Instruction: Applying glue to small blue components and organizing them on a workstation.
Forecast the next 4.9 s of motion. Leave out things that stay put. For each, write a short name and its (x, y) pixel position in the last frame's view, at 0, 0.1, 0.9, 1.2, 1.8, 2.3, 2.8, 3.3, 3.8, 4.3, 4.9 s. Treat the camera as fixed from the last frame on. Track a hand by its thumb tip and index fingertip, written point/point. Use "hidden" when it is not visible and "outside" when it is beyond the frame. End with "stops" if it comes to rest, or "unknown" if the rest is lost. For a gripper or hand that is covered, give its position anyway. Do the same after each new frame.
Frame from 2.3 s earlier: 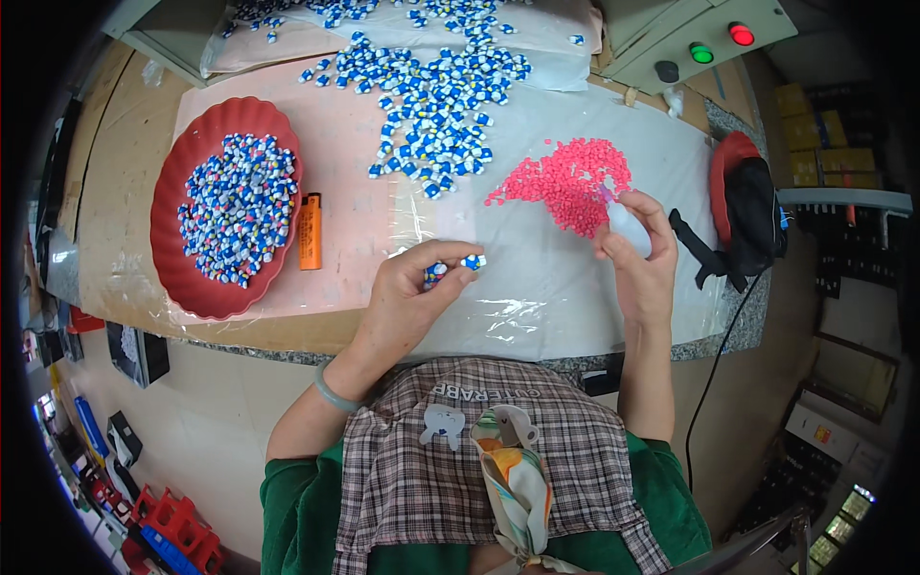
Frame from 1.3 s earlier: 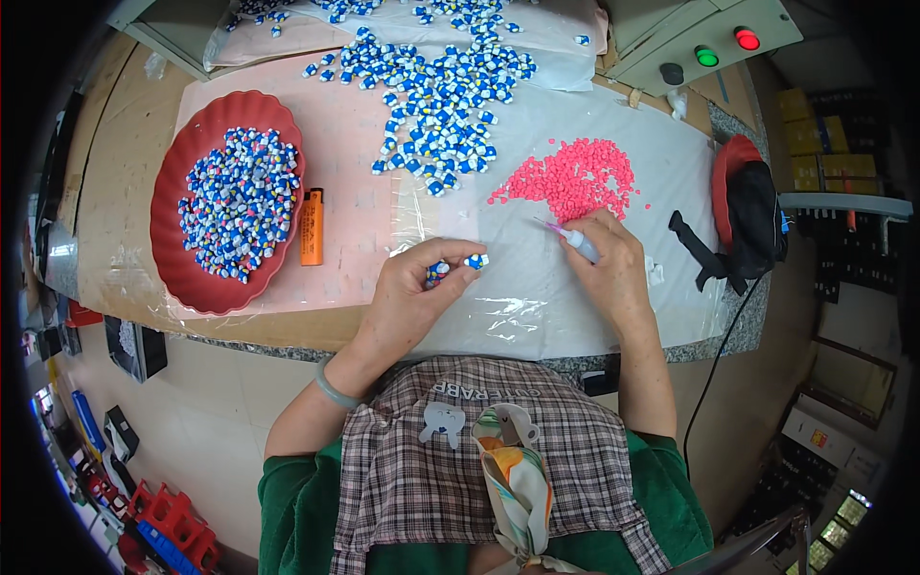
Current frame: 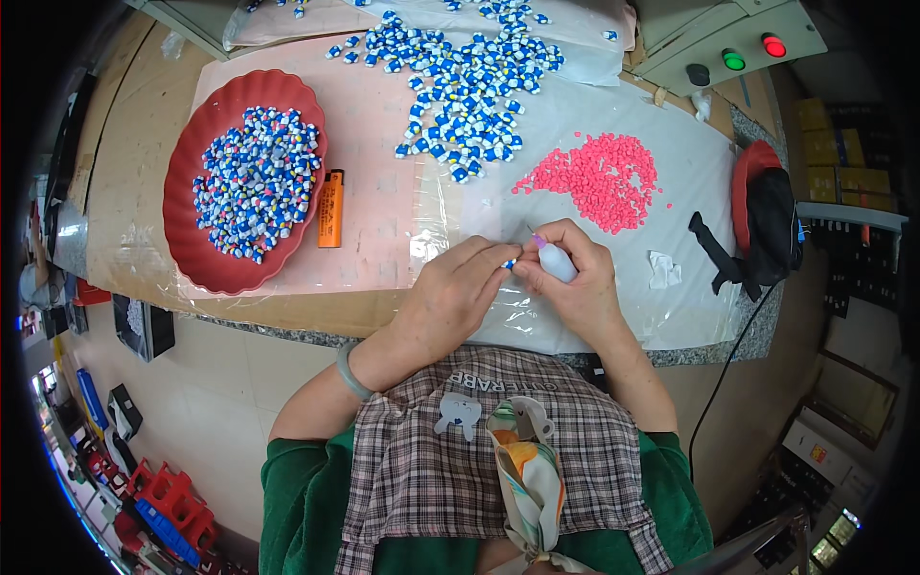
small glue bottle with purple nozzle: (555, 260) (554, 263) (567, 258) (578, 253) (619, 258) (607, 273) (626, 260) (619, 235) (597, 222) (566, 251) (558, 253)
bunch of small blue and white components: (507, 264) (504, 262) (470, 229) (456, 216) (487, 257) (489, 262) (489, 260) (486, 263) (485, 265) (492, 263) (495, 264)
left hand: (505, 271)/(519, 248) (505, 270)/(516, 246) (466, 187)/(458, 167) (472, 209)/(477, 205) (509, 264)/(520, 242) (510, 270)/(519, 248) (508, 270)/(518, 248) (504, 272)/(514, 253) (504, 273)/(515, 256) (509, 269)/(519, 246) (510, 270)/(520, 243)
right hand: (519, 267)/(533, 247) (518, 262)/(534, 241) (529, 260)/(543, 242) (567, 256)/(571, 231) (621, 256)/(637, 208) (601, 277)/(623, 223) (622, 258)/(639, 214) (603, 227)/(616, 219) (592, 219)/(599, 210) (533, 262)/(531, 252) (525, 256)/(525, 250)

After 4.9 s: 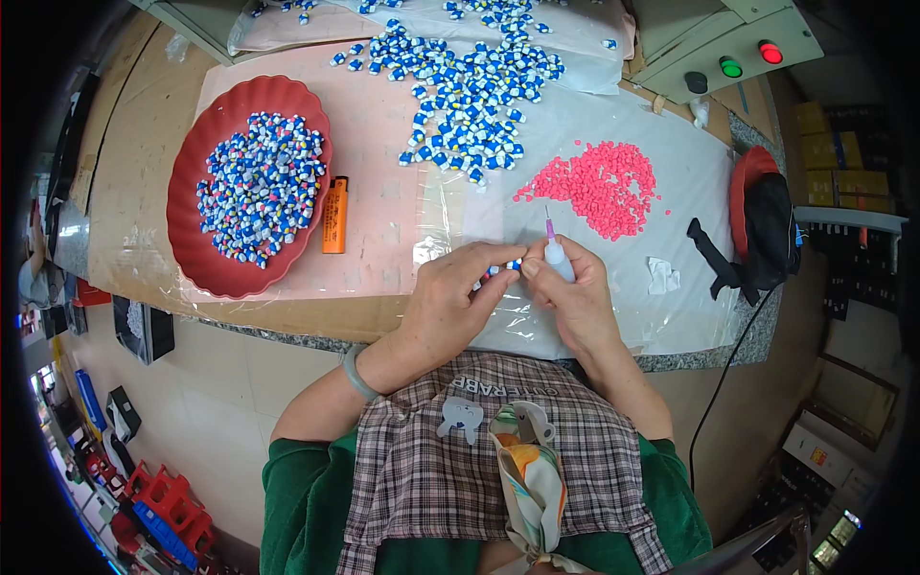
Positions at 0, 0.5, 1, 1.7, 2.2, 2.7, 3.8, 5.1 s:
small glue bottle with purple nozzle: (558, 259) (579, 255) (575, 260) (576, 259) (606, 257) (614, 275) (620, 232) (577, 236)
bunch of small blue and white components: (496, 270) (463, 250) hidden hidden hidden hidden hidden hidden
bunch of small blue and white components: hidden hidden (478, 194) (283, 142) (515, 252) (517, 261) (506, 259) (500, 262)
left hand: (511, 276)/(520, 249) (474, 216)/(487, 223) (474, 199)/(471, 183) (287, 145)/(280, 133) (503, 251)/(513, 238) (511, 271)/(514, 247) (499, 272)/(502, 252) (495, 272)/(501, 250)
right hand: (525, 262)/(526, 256) (543, 255)/(549, 242) (540, 260)/(546, 257) (541, 263)/(549, 256) (597, 255)/(603, 232) (613, 278)/(638, 222) (600, 240)/(617, 213) (541, 244)/(549, 238)

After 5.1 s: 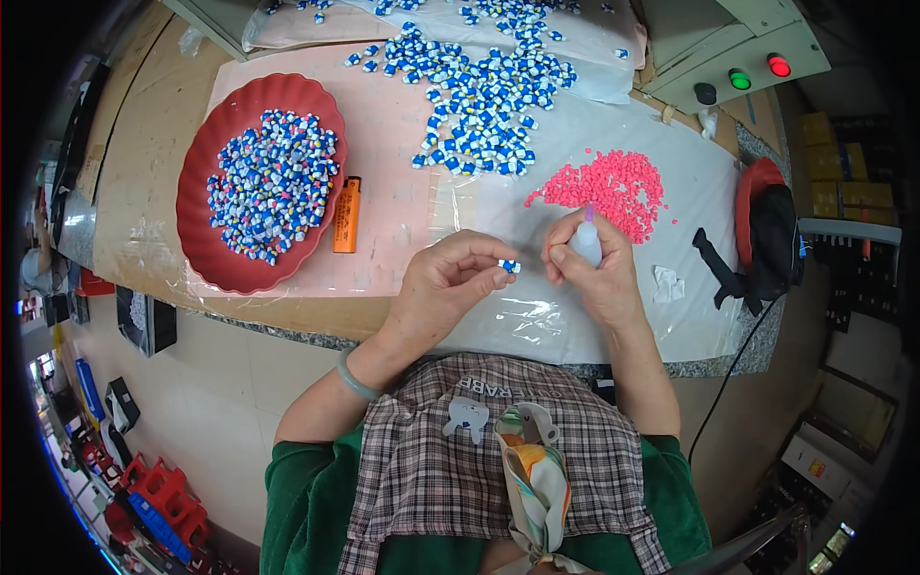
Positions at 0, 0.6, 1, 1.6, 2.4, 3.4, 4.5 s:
small glue bottle with purple nozzle: (585, 243) (564, 264) (559, 262) (581, 255) (598, 258) (608, 280) (550, 219)
bunch of small blue and white components: (509, 266) (515, 274) (515, 275) (509, 261) (499, 241) (496, 267) (464, 262)
left hand: (503, 275)/(510, 255) (511, 282)/(516, 264) (510, 283)/(516, 266) (497, 191)/(500, 180) (504, 246)/(515, 239) (514, 277)/(521, 256) (481, 274)/(486, 251)
right hand: (549, 250)/(558, 244) (529, 276)/(542, 254) (524, 276)/(536, 251) (545, 260)/(553, 245) (586, 260)/(595, 234) (597, 281)/(623, 231) (542, 218)/(547, 205)

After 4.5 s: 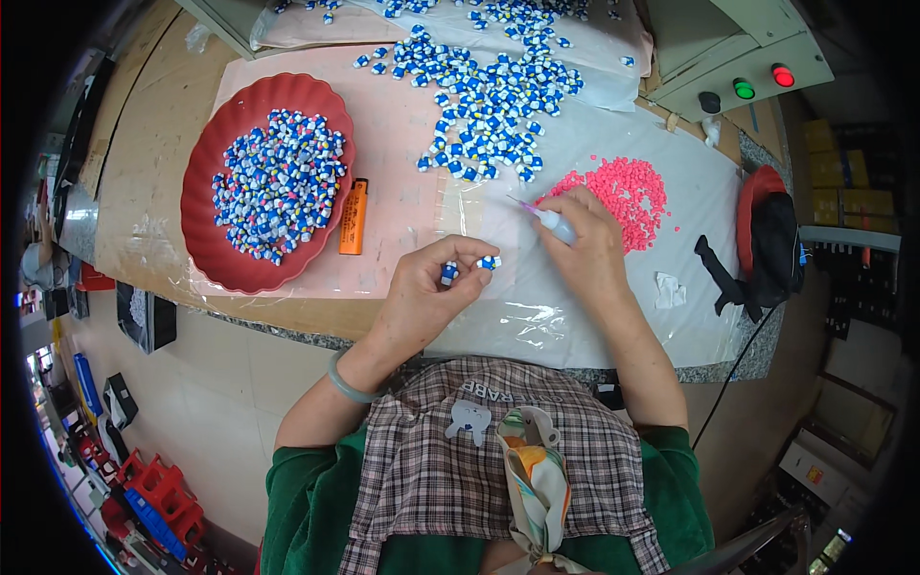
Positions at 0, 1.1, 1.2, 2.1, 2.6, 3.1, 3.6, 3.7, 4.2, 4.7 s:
small glue bottle with purple nozzle: (555, 224) (545, 228) (549, 227) (556, 220) (565, 263) (555, 269) (549, 271) (551, 272) stops
bunch of small blue and white components: (470, 266) (462, 266) (462, 266) (465, 265) (487, 270) (504, 270) (507, 274) stops
left hand: (486, 278)/(491, 255) (479, 275)/(486, 255) (477, 273)/(485, 253) (478, 271)/(485, 252) (499, 278)/(505, 254) (496, 275)/(508, 254) (500, 280)/(510, 259) (501, 282)/(512, 261) (508, 286)/(518, 266) (509, 286)/(518, 263)
right hand: (547, 224)/(553, 211) (542, 232)/(544, 212) (543, 232)/(546, 212) (540, 220)/(543, 209) (527, 270)/(539, 251) (519, 270)/(534, 257) (517, 272)/(535, 255) (520, 273)/(537, 255) (524, 278)/(532, 269) (522, 280)/(533, 275)

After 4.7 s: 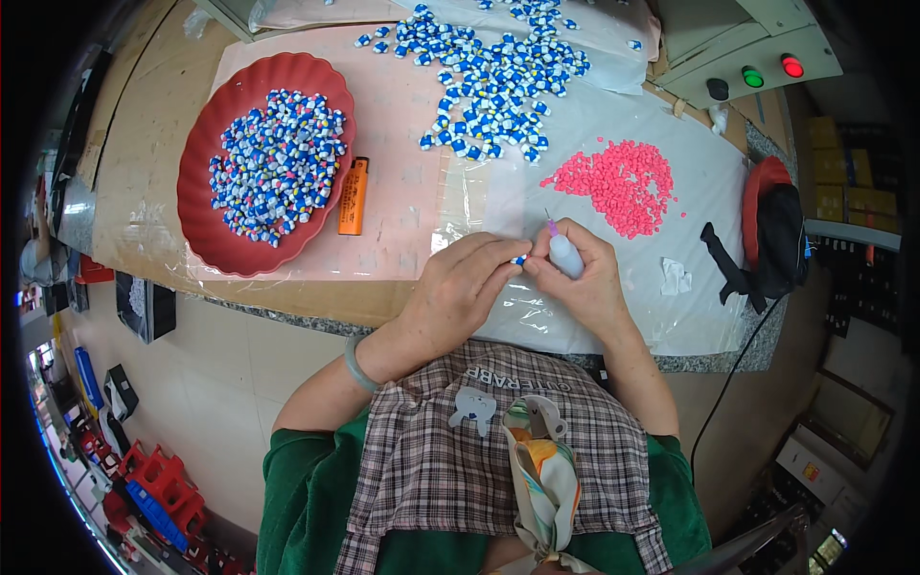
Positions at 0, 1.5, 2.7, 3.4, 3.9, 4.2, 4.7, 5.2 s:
small glue bottle with purple nozzle: (563, 253) (568, 251) (605, 246) (631, 264) (617, 270) (614, 270) (654, 241) (608, 216)
bunch of small blue and white components: (517, 260) (521, 265) (475, 211) (504, 253) (504, 254) (502, 255) stops
left hand: (514, 268)/(524, 244) (515, 269)/(529, 246) (490, 204)/(496, 207) (524, 265)/(532, 241) (527, 267)/(534, 243) (524, 265)/(533, 241) (514, 261)/(522, 240) (513, 264)/(522, 245)
right hand: (527, 262)/(538, 257) (526, 265)/(540, 259) (603, 249)/(601, 233) (631, 267)/(650, 214) (608, 272)/(635, 223) (602, 270)/(631, 225) (631, 237)/(647, 215) (614, 217)/(611, 189)

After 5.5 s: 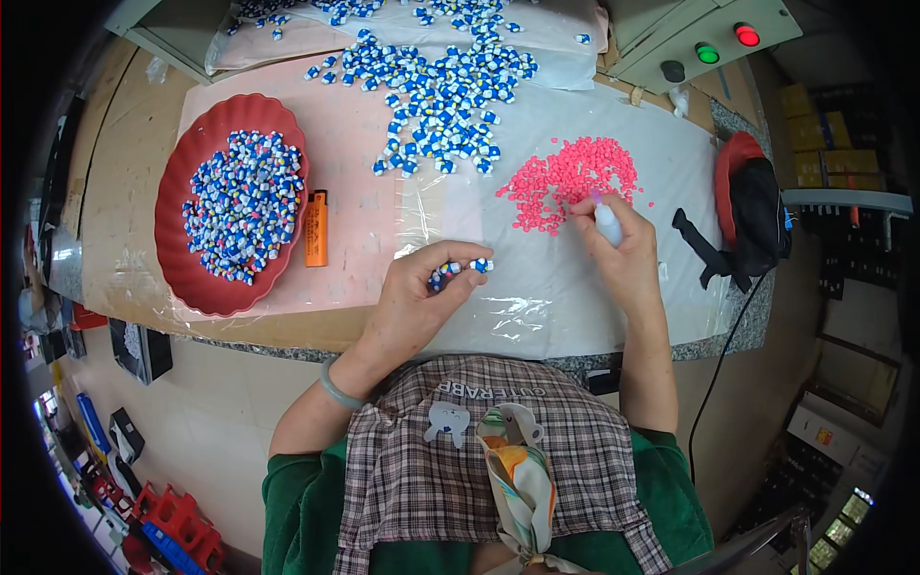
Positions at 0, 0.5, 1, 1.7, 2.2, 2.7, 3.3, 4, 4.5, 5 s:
small glue bottle with purple nozzle: (607, 223) (580, 243) (578, 239) (558, 258) (548, 261) (548, 259) (569, 254) (568, 258) (599, 252) (594, 245)
bunch of small blue and white components: (459, 269) (449, 269) (456, 268) (484, 271) (494, 269) (488, 267) (477, 245) (465, 221) (473, 260) (476, 268)
left hand: (471, 276)/(481, 259) (467, 275)/(475, 254) (471, 276)/(481, 256) (489, 279)/(501, 252) (490, 279)/(500, 251) (489, 273)/(498, 247) (447, 179)/(446, 165) (460, 211)/(471, 206) (483, 267)/(491, 249) (481, 267)/(498, 263)
right hand: (580, 222)/(578, 212) (567, 237)/(573, 225) (569, 235)/(575, 223) (517, 264)/(518, 263) (509, 267)/(511, 264) (506, 261)/(512, 256) (537, 252)/(543, 257) (563, 254)/(560, 238) (582, 252)/(604, 218) (594, 241)/(592, 213)

